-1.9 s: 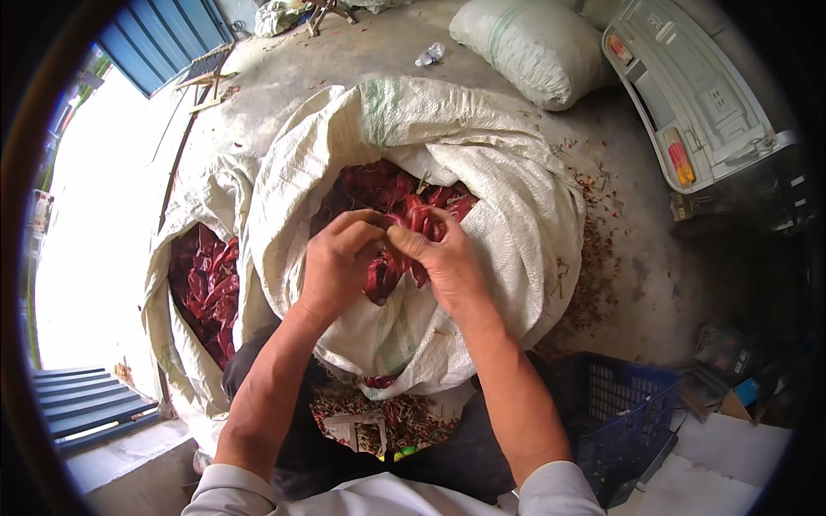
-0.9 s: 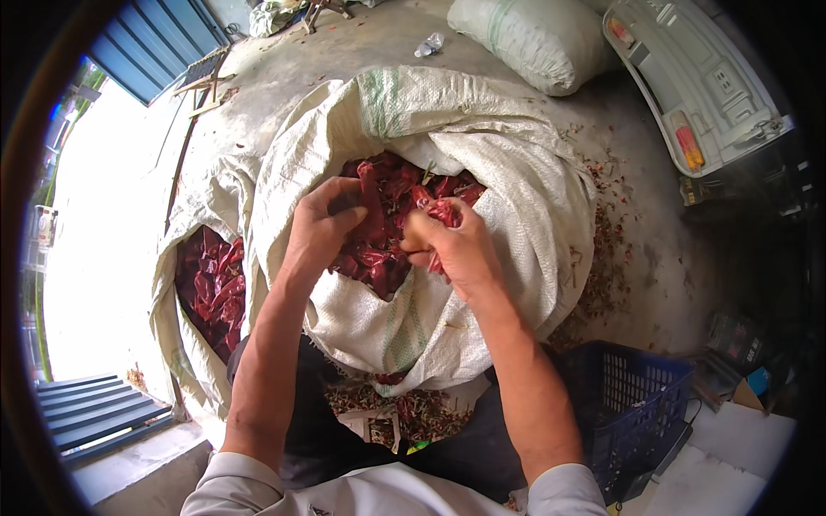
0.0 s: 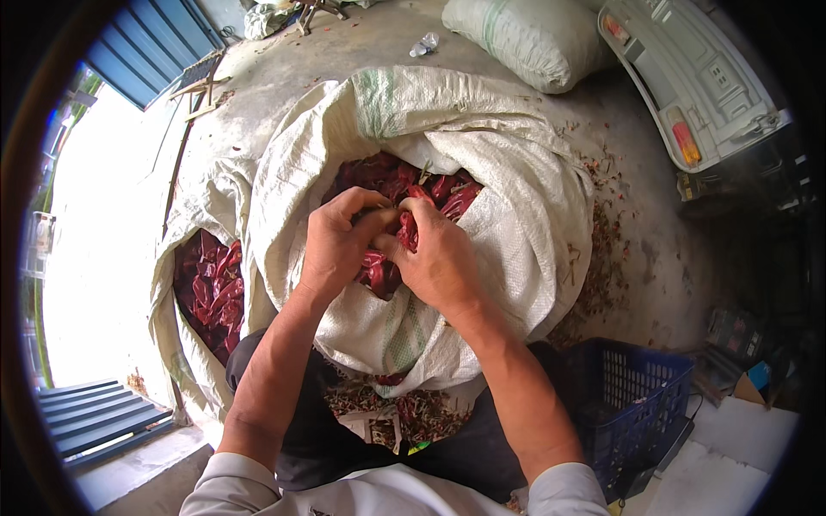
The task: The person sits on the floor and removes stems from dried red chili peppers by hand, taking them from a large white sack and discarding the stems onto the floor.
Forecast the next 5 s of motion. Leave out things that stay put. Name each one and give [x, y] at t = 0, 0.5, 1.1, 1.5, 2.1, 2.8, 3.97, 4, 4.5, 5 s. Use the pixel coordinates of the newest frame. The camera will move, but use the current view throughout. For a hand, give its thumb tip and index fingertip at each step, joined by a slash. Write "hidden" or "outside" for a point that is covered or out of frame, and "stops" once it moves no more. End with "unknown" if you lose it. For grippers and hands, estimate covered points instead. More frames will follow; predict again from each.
bunch of dried red chilies: [412, 224] [397, 238] [471, 191] [460, 198] [410, 218] [417, 221] [403, 228] [402, 230] [461, 201] [439, 209]
left hand: [388, 213]/[386, 207] [368, 197]/[369, 207] [338, 275]/[348, 281] [361, 259]/[368, 248] [371, 207]/[375, 204] [376, 201]/[381, 199] [388, 209]/[386, 209] [384, 204]/[385, 206] [383, 264]/[375, 252] [354, 226]/[356, 197]
right hand: [380, 241]/[407, 213] [382, 232]/[399, 228] [441, 180]/[452, 189] [429, 191]/[442, 188] [389, 222]/[410, 206] [398, 222]/[406, 206] [390, 237]/[404, 214] [388, 236]/[402, 212] [430, 196]/[439, 196] [413, 206]/[422, 205]

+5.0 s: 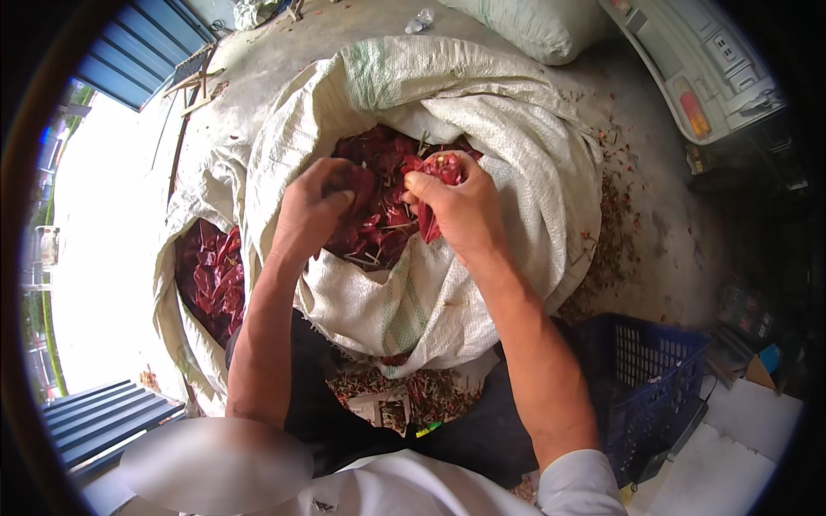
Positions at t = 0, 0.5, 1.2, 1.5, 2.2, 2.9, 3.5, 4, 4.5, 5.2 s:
bunch of dried red chilies: [439, 178] [421, 178] [439, 190] [441, 188] [421, 181] [412, 186] [423, 179] [422, 186] [430, 184] [433, 187]
left hand: [352, 201]/[353, 172] [370, 176]/[381, 161] [392, 179]/[387, 171] [404, 190]/[396, 182] [355, 156]/[364, 171] [377, 187]/[376, 189] [371, 182]/[374, 182] [377, 189]/[383, 186] [374, 191]/[381, 193] [378, 193]/[384, 194]
right hand: [411, 175]/[421, 175] [392, 186]/[412, 166] [400, 193]/[417, 179] [406, 193]/[420, 176] [394, 193]/[403, 170] [390, 193]/[404, 168] [397, 185]/[411, 167] [393, 195]/[410, 174] [397, 195]/[408, 177] [403, 203]/[411, 183]

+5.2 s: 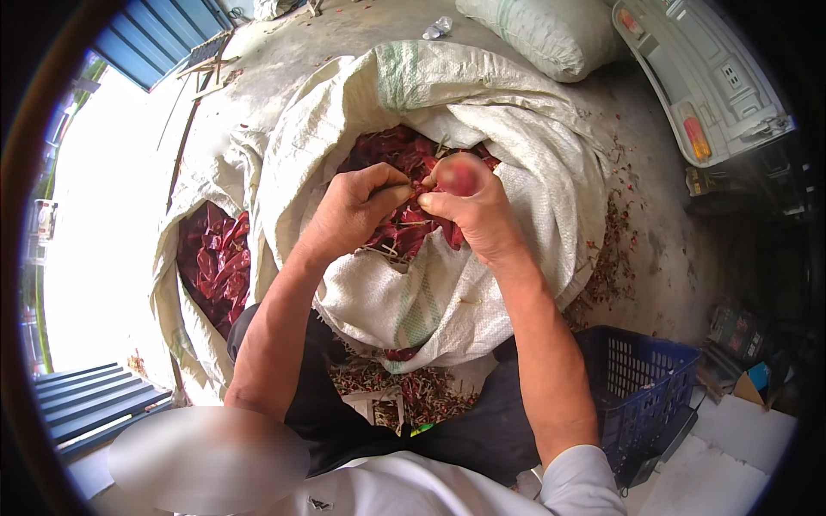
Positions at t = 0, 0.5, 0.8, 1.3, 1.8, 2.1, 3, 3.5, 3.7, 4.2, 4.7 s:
bunch of dried red chilies: [454, 186] [431, 177] [427, 174] hidden hidden hidden hidden hidden hidden hidden hidden
handful of dried red chilies: hidden hidden hidden hidden hidden hidden [347, 164] hidden hidden hidden [410, 169]
left hand: [400, 187]/[404, 189] [436, 183]/[430, 165] [448, 204]/[443, 163] [201, 250]/[185, 232] [239, 254]/[237, 248] [222, 229]/[216, 224] [366, 177]/[368, 160] [415, 192]/[418, 176] [408, 185]/[414, 162] [421, 180]/[407, 168] [409, 182]/[413, 163]
right hand: [426, 198]/[434, 180] [440, 161]/[439, 156] [472, 161]/[440, 128] [439, 159]/[425, 153] [430, 170]/[428, 175] [402, 246]/[405, 248] [386, 217]/[411, 201] [404, 211]/[431, 200] [404, 211]/[428, 203] [413, 206]/[439, 167] [410, 195]/[428, 168]

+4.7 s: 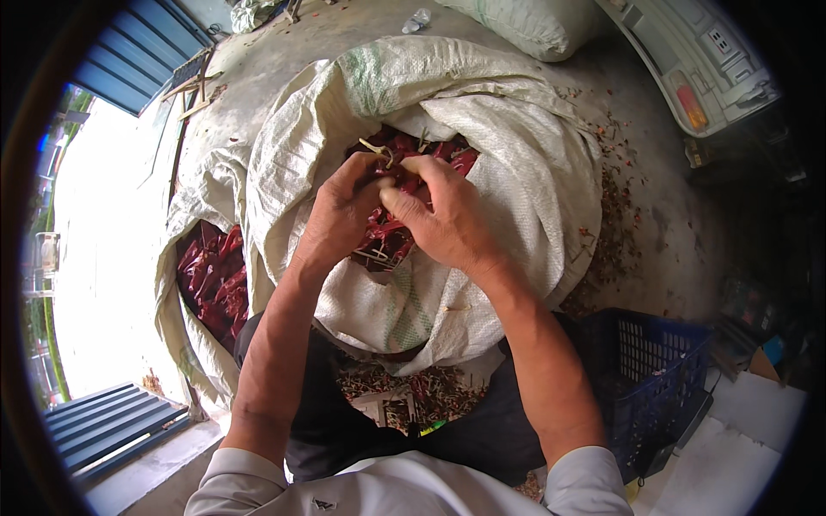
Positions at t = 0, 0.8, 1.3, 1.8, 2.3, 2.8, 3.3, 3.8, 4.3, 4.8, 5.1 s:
handful of dried red chilies: [390, 169] [384, 175] [380, 177] hidden hidden hidden [371, 176] [367, 187] [363, 198] [377, 199] [385, 199]
left hand: [390, 183]/[393, 163] [395, 186]/[396, 160] [368, 169]/[380, 155] [396, 189]/[399, 188] [387, 177]/[388, 190] [320, 222]/[336, 236] [378, 190]/[379, 156] [349, 195]/[345, 187] [373, 218]/[376, 171] [304, 164]/[300, 147] [402, 206]/[399, 187]
right hand: [390, 197]/[408, 166] [397, 193]/[407, 185] [373, 222]/[406, 185] [388, 214]/[408, 195] [377, 206]/[401, 204] [404, 183]/[427, 202] [400, 157]/[396, 161] [432, 145]/[421, 174] [392, 198]/[412, 202] [414, 173]/[412, 185] [406, 179]/[419, 185]

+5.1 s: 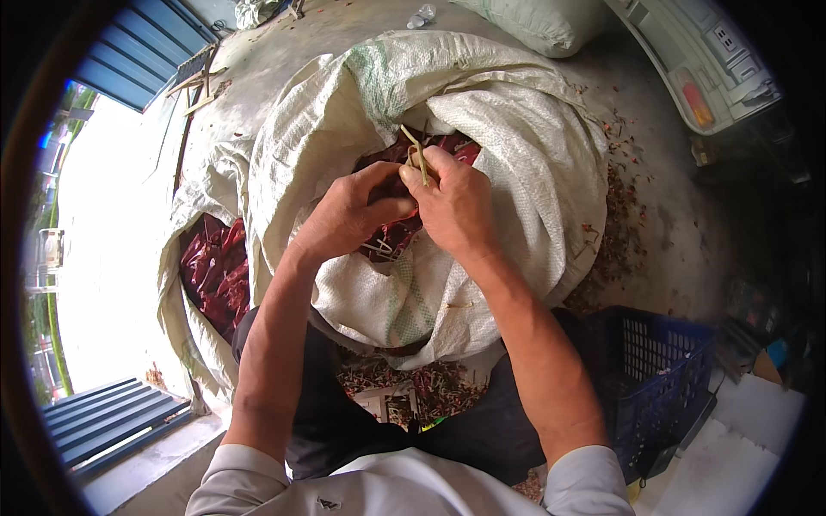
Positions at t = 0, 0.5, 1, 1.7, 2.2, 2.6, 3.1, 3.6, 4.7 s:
handful of dried red chilies: [386, 191] [393, 183] [372, 172] [362, 175] [367, 180] [333, 163] [336, 173] [341, 162] [366, 194]
left hand: [403, 198]/[400, 179] [400, 177]/[403, 177] [388, 164]/[382, 163] [377, 178]/[382, 145] [383, 169]/[384, 158] [362, 157]/[355, 161] [358, 167]/[357, 165] [355, 175]/[359, 149] [391, 193]/[392, 183]
right hand: [407, 170]/[421, 176] [413, 152]/[412, 167] [511, 122]/[477, 127] [411, 196]/[421, 177] [395, 188]/[414, 186] [412, 213]/[414, 212] [403, 179]/[416, 188] [413, 197]/[423, 196] [387, 160]/[405, 178]

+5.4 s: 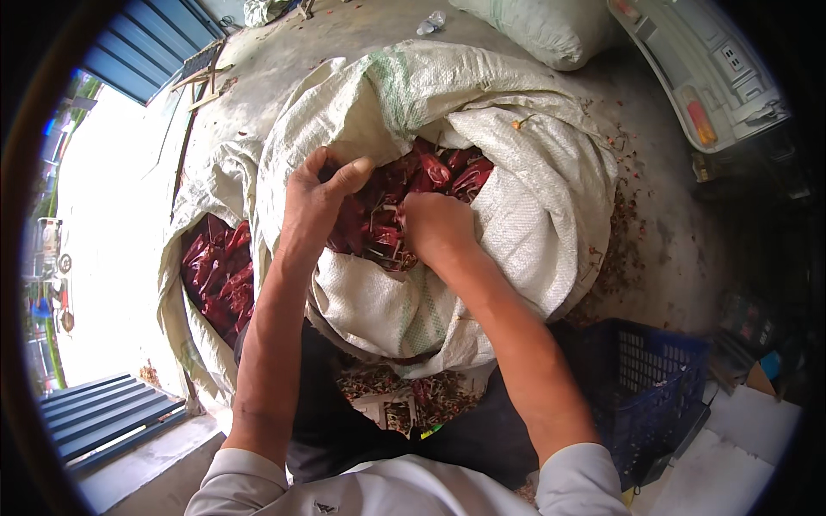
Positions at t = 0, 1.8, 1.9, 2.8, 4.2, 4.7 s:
handful of dried red chilies: [341, 200] [393, 221] [391, 222] [338, 224] [337, 220] [375, 215]
left hand: [362, 164]/[358, 167] [415, 207]/[415, 197] [410, 203]/[410, 194] [366, 189]/[364, 187] [361, 185]/[362, 176] [393, 207]/[399, 174]
right hand: [405, 212]/[415, 209] [428, 165]/[431, 186] [428, 160]/[426, 185] [408, 212]/[412, 207] [424, 195]/[428, 186] [417, 178]/[401, 187]

